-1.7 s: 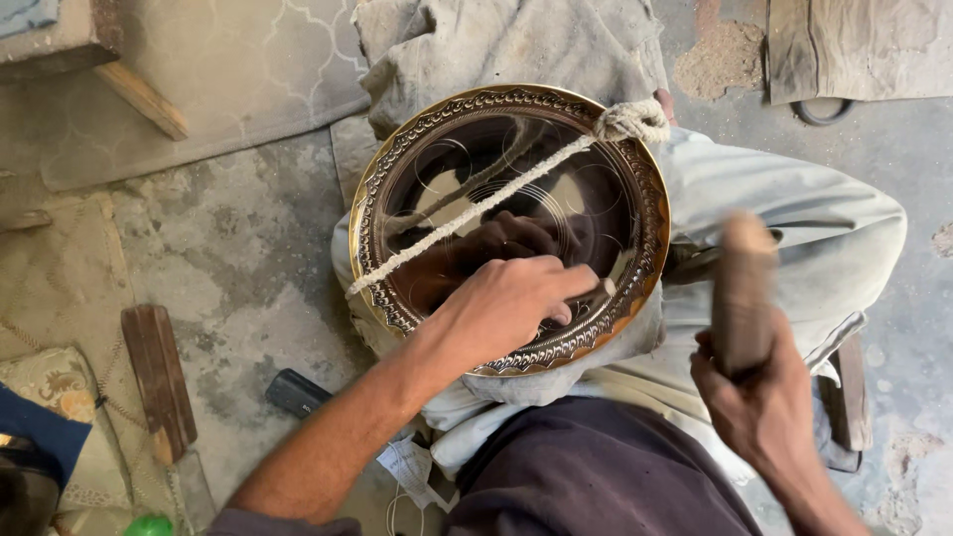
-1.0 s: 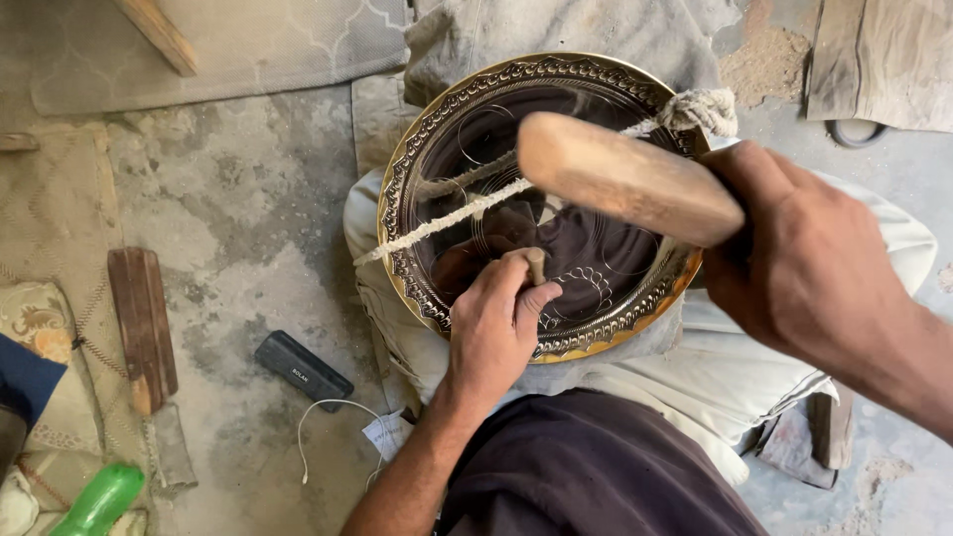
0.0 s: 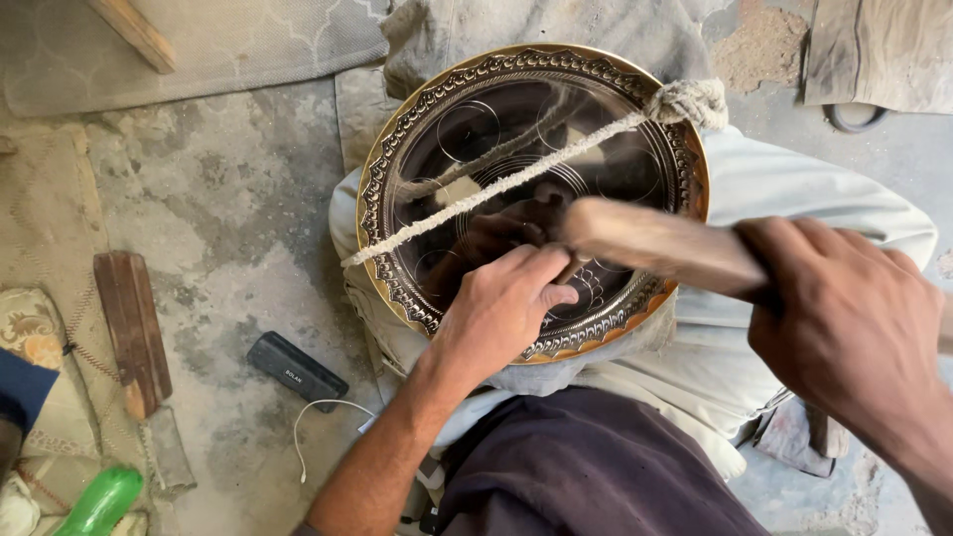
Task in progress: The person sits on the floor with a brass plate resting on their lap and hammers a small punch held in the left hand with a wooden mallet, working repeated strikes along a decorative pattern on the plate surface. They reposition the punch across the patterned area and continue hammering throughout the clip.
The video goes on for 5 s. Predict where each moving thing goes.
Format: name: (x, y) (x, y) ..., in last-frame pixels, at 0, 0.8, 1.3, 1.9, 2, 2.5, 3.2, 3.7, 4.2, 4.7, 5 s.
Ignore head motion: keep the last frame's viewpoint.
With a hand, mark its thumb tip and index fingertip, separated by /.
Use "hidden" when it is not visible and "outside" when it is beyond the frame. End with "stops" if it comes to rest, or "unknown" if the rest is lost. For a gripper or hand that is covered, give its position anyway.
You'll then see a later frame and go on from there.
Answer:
wooden mallet stick: (730, 264) (756, 288) (685, 230) (692, 223) (690, 197) (769, 307) (656, 218) (655, 203) (749, 331) (737, 246) (638, 208)
small metal punch: (567, 270) (588, 274) (513, 283) (530, 282) (537, 275) (607, 281) (518, 291) (517, 284) (605, 298) (556, 282) (521, 282)
left hand: (577, 290)/(567, 254) (577, 299)/(582, 268) (544, 287)/(517, 288) (555, 287)/(530, 272) (568, 289)/(543, 267) (585, 305)/(598, 277) (546, 295)/(518, 295) (555, 291)/(530, 294) (590, 311)/(604, 283) (576, 299)/(553, 278) (557, 287)/(525, 293)
right hand: (761, 287)/(760, 229) (763, 310)/(784, 252) (676, 228)/(665, 185) (724, 233)/(716, 172) (754, 253)/(746, 211) (747, 348)/(766, 305) (670, 220)/(664, 180) (694, 212)/(680, 163) (781, 356)/(779, 307) (748, 273)/(748, 210) (667, 216)/(649, 145)

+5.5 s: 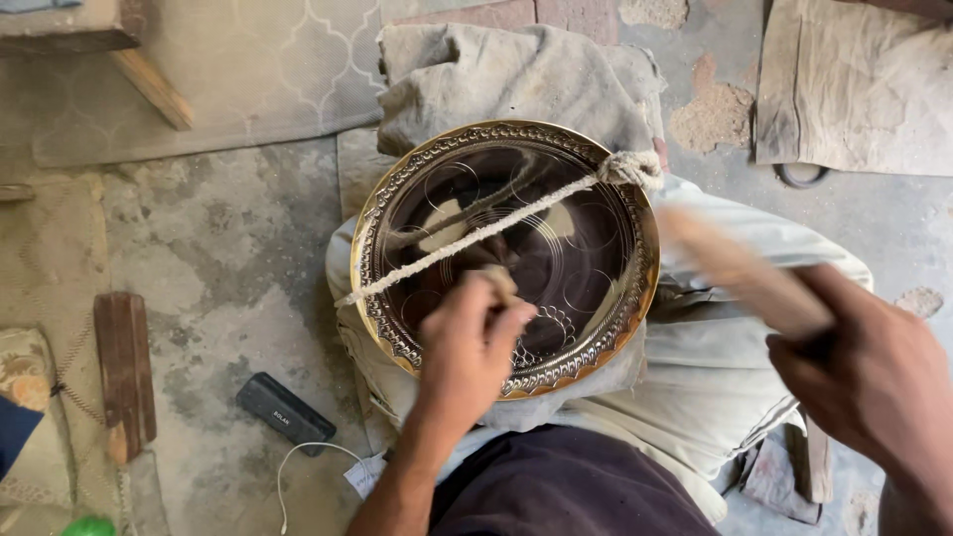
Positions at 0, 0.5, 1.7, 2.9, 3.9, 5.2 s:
wooden mallet stick: (777, 298) (815, 359) (801, 349) (648, 245) (752, 249) (725, 354)
small metal punch: (505, 290) (374, 361) (458, 313) (504, 313) (542, 291) (592, 313)
left hand: (527, 305)/(508, 296) (397, 355)/(378, 332) (483, 317)/(462, 298) (536, 311)/(512, 306) (565, 307)/(542, 296) (583, 333)/(573, 315)
right hand: (777, 331)/(800, 293) (762, 368)/(779, 363) (751, 369)/(781, 347) (644, 255)/(598, 190) (738, 251)/(690, 208) (738, 382)/(739, 325)

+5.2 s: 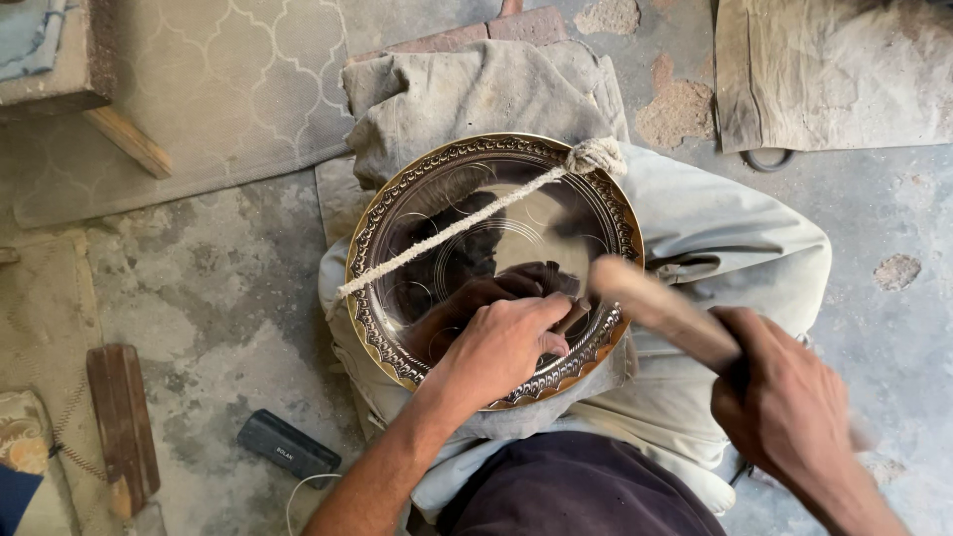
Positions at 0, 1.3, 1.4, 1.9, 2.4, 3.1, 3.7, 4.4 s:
wooden mallet stick: (707, 342) (701, 375) (671, 373) (664, 325) (674, 278) (633, 272) (580, 264) (584, 274)
small metal punch: (572, 316) (585, 329) (577, 329) (555, 309) (522, 302) (482, 319) (460, 339) (467, 371)
left hand: (566, 336)/(554, 320) (549, 336)/(585, 319) (545, 333)/(580, 316) (533, 335)/(552, 303) (521, 328)/(520, 295) (494, 331)/(477, 311) (485, 340)/(463, 338) (487, 355)/(469, 363)
right hand: (723, 368)/(717, 312) (669, 428)/(691, 381) (664, 416)/(691, 374) (667, 379)/(682, 328) (680, 340)/(676, 279) (651, 290)/(633, 252) (609, 267)/(593, 247) (545, 288)/(521, 254)

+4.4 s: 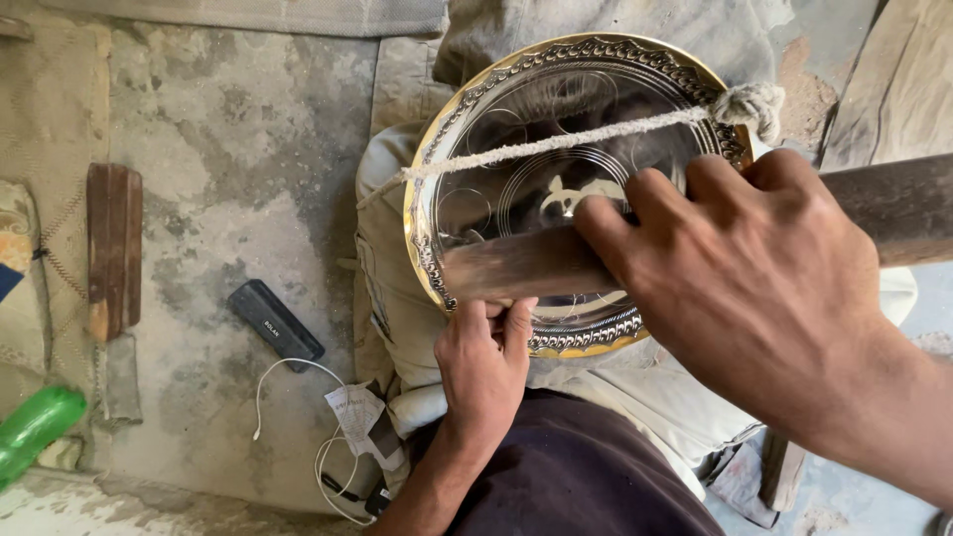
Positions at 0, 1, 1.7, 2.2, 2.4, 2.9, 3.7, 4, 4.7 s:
wooden mallet stick: (685, 241) (770, 273) (769, 347) (757, 417) (702, 405) (791, 377) (700, 238) (675, 205) (760, 345)
small metal punch: (502, 305) (569, 263) (647, 310) (639, 337) (634, 336) (499, 252) (522, 285) (534, 268) (628, 294)
left hand: (529, 296)/(506, 298) (586, 285)/(569, 242) (608, 314)/(635, 303) (604, 328)/(635, 324) (599, 328)/(636, 324) (539, 264)/(520, 254) (552, 286)/(528, 282) (566, 282)/(540, 278) (602, 305)/(610, 288)
right hand: (634, 243)/(617, 198) (794, 310)/(810, 236) (727, 402)/(755, 361) (691, 439)/(728, 419) (689, 444)/(729, 416) (737, 415)/(782, 388) (697, 230)/(669, 170) (750, 255)/(719, 188) (732, 389)/(764, 354)

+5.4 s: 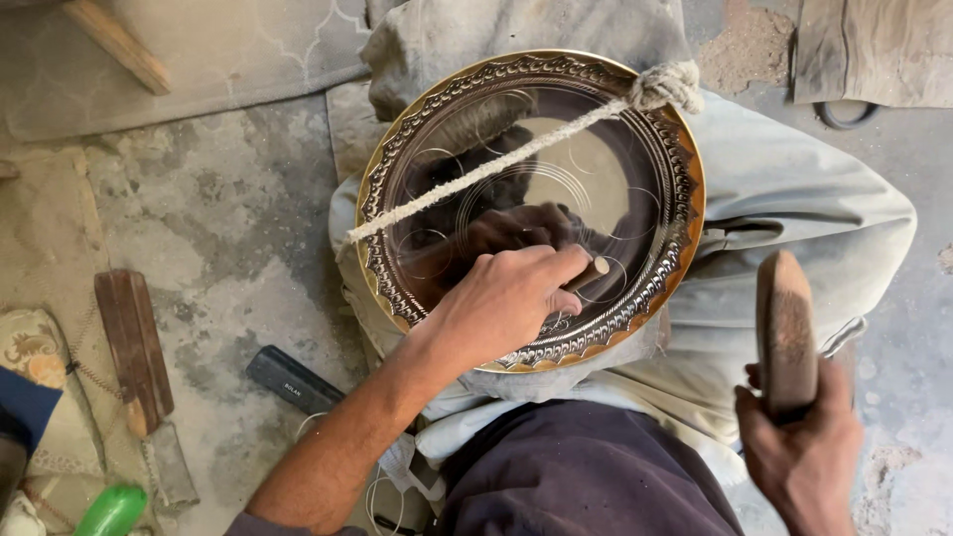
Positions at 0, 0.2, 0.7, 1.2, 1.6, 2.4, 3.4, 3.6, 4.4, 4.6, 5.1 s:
wooden mallet stick: (786, 342) (800, 310) (724, 303) (652, 198) (666, 233) (685, 217) (762, 294) (772, 334) (816, 329) (727, 319) (779, 265)
small metal punch: (588, 274) (596, 277) (594, 285) (522, 276) (495, 296) (512, 293) (610, 278) (632, 304) (631, 297) (619, 284) (543, 254)
left hand: (587, 299)/(581, 267) (584, 307)/(585, 268) (577, 296)/(587, 269) (541, 287)/(520, 272) (523, 292)/(500, 300) (542, 289)/(516, 294) (592, 298)/(591, 277) (593, 309)/(615, 294) (597, 307)/(616, 283) (590, 300)/(600, 277) (547, 271)/(545, 259)
right hand: (744, 390)/(780, 358) (775, 356)/(822, 326) (738, 331)/(758, 287) (719, 233)/(701, 200) (666, 228)/(646, 182) (680, 222)/(664, 177) (770, 329)/(787, 289) (739, 373)/(766, 342) (752, 374)/(790, 321) (739, 363)/(764, 310) (756, 333)/(787, 274)

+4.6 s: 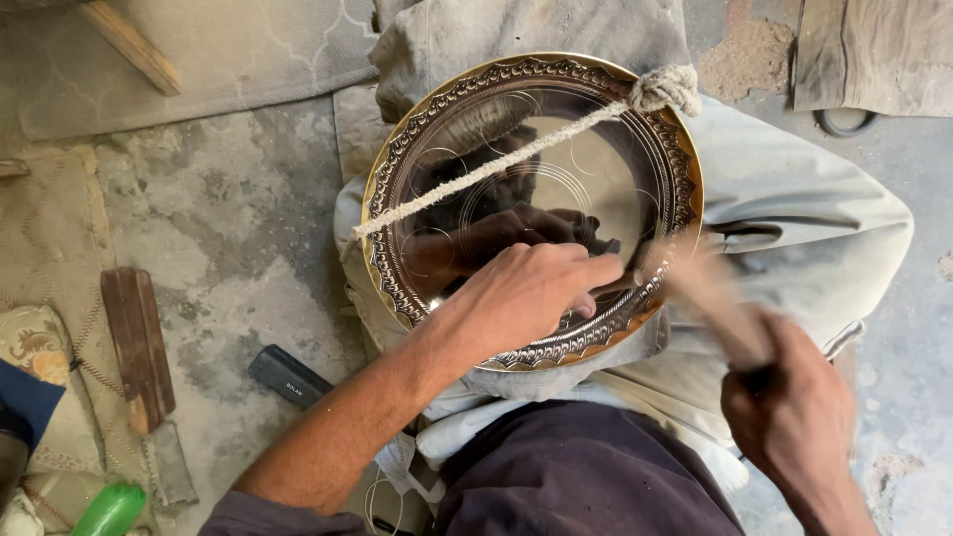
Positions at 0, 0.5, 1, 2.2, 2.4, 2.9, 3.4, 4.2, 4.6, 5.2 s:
wooden mallet stick: (727, 320) (777, 266) (568, 192) (823, 329) (758, 304) (666, 222) (632, 216) (788, 274) (723, 330) (716, 263)
small metal punch: (619, 283) (544, 252) (483, 290) (617, 282) (610, 277) (522, 271) (506, 281) (587, 274) (617, 298) (544, 267)
left hand: (590, 299)/(601, 276) (549, 269)/(546, 258) (520, 280)/(499, 289) (578, 287)/(606, 271) (567, 287)/(589, 272) (541, 280)/(522, 259) (532, 281)/(505, 285) (571, 296)/(582, 260) (581, 294)/(612, 280) (543, 285)/(542, 257)
right hand: (738, 364)/(763, 312) (755, 333)/(785, 275) (647, 265)/(613, 150) (729, 368)/(776, 330) (729, 355)/(741, 308) (721, 252)/(678, 167) (676, 236)/(631, 155) (751, 330)/(791, 281) (726, 366)/(769, 322) (722, 282)/(719, 216)

